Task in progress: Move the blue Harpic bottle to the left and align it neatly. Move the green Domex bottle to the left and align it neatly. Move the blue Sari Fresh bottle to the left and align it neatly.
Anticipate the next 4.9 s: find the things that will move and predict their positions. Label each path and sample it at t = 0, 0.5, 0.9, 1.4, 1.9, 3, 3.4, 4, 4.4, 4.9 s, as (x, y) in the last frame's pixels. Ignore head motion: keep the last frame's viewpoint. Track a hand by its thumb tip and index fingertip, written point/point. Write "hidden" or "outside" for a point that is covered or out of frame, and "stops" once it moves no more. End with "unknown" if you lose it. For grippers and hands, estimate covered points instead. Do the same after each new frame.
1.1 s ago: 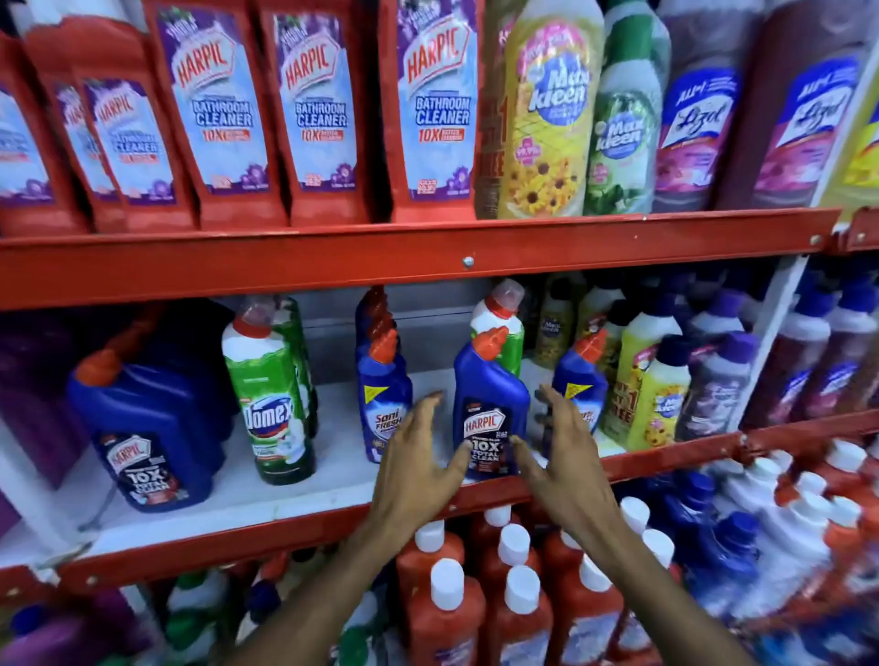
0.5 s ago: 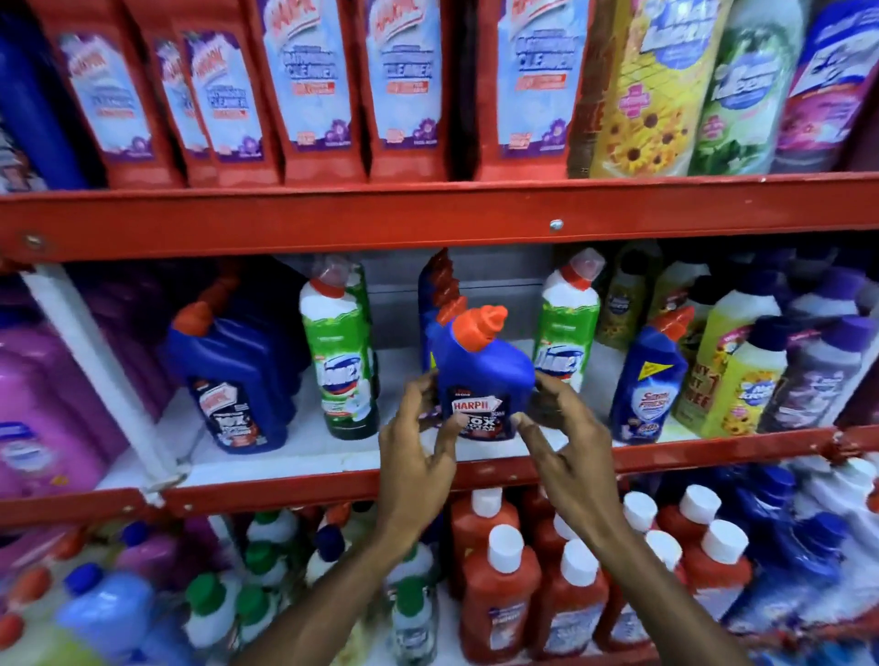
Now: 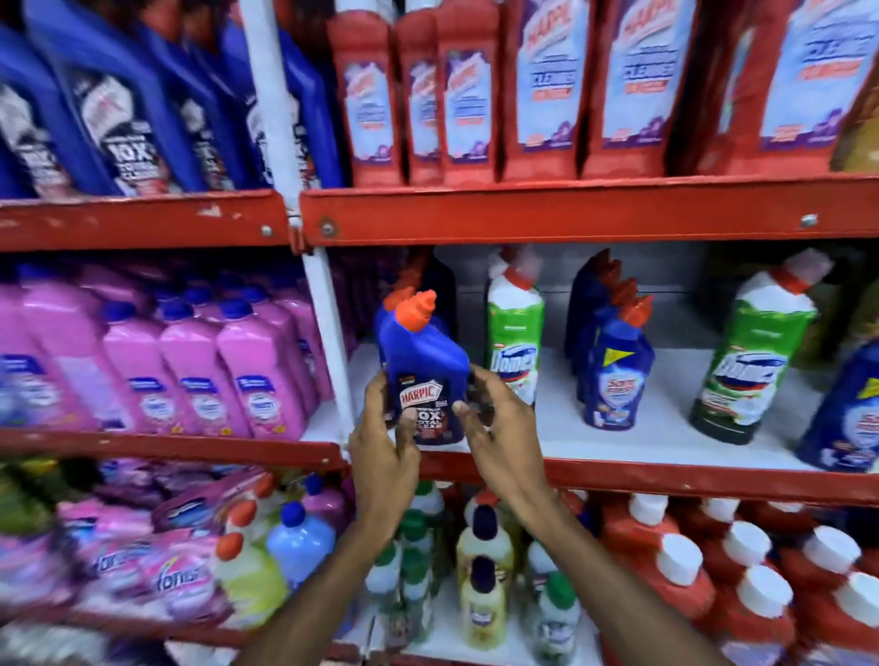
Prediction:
blue Harpic bottle with orange cap: (424, 373) (401, 382) (394, 387) stops
green Domex bottle: (753, 354) (753, 354) (753, 354) (753, 354) (751, 361) (510, 362) stops
blue Sani Fresh bottle with orange cap: (852, 409) (852, 409) (852, 409) (852, 409) (852, 409) (852, 409) (852, 409) (852, 409) (788, 388) (618, 393)
left hand: (409, 407)/(388, 369) (386, 419)/(361, 376) (548, 436)/(537, 367) (706, 422)/(697, 360) (734, 404)/(716, 361) (512, 413)/(475, 370) (657, 435)/(630, 372) (827, 442)/(791, 390) (782, 419)/(771, 391) (614, 422)/(604, 396)
right hand: (459, 403)/(462, 368) (436, 415)/(445, 374) (606, 420)/(616, 351) (767, 420)/(803, 377) (765, 415)/(765, 386) (546, 417)/(548, 380) (692, 438)/(714, 372) (873, 448)/outside (822, 435)/(820, 397) (648, 433)/(642, 397)

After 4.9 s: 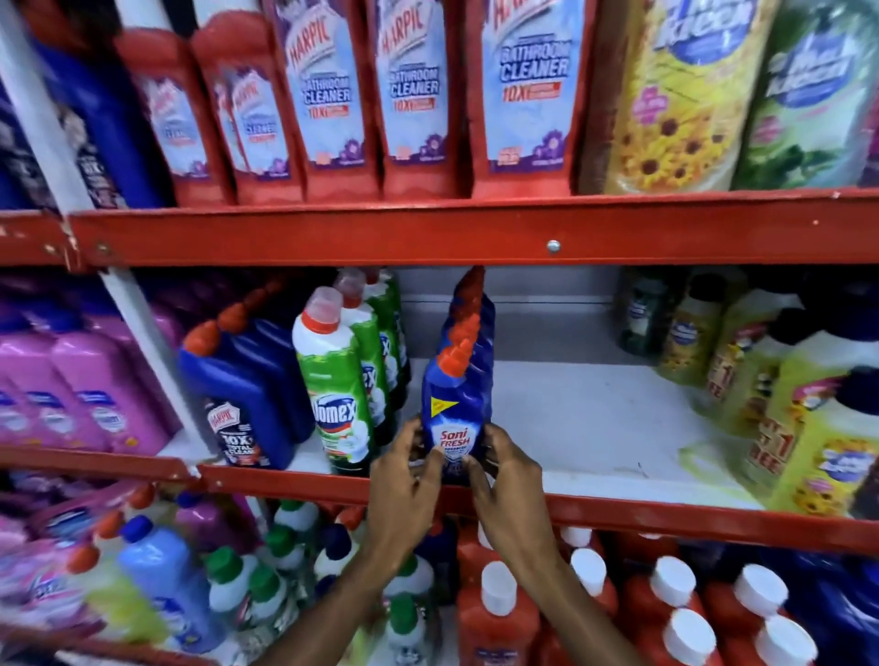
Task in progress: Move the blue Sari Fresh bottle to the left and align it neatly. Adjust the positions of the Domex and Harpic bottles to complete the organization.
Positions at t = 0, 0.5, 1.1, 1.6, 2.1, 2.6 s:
left hand: (438, 446)/(436, 418) (448, 455)/(429, 407) (467, 451)/(441, 402) (322, 442)/(290, 401) (338, 442)/(324, 402) (195, 437)/(190, 409)
right hand: (472, 458)/(469, 421) (480, 441)/(497, 400) (484, 446)/(488, 409) (362, 443)/(377, 409) (370, 435)/(374, 406) (276, 446)/(283, 413)

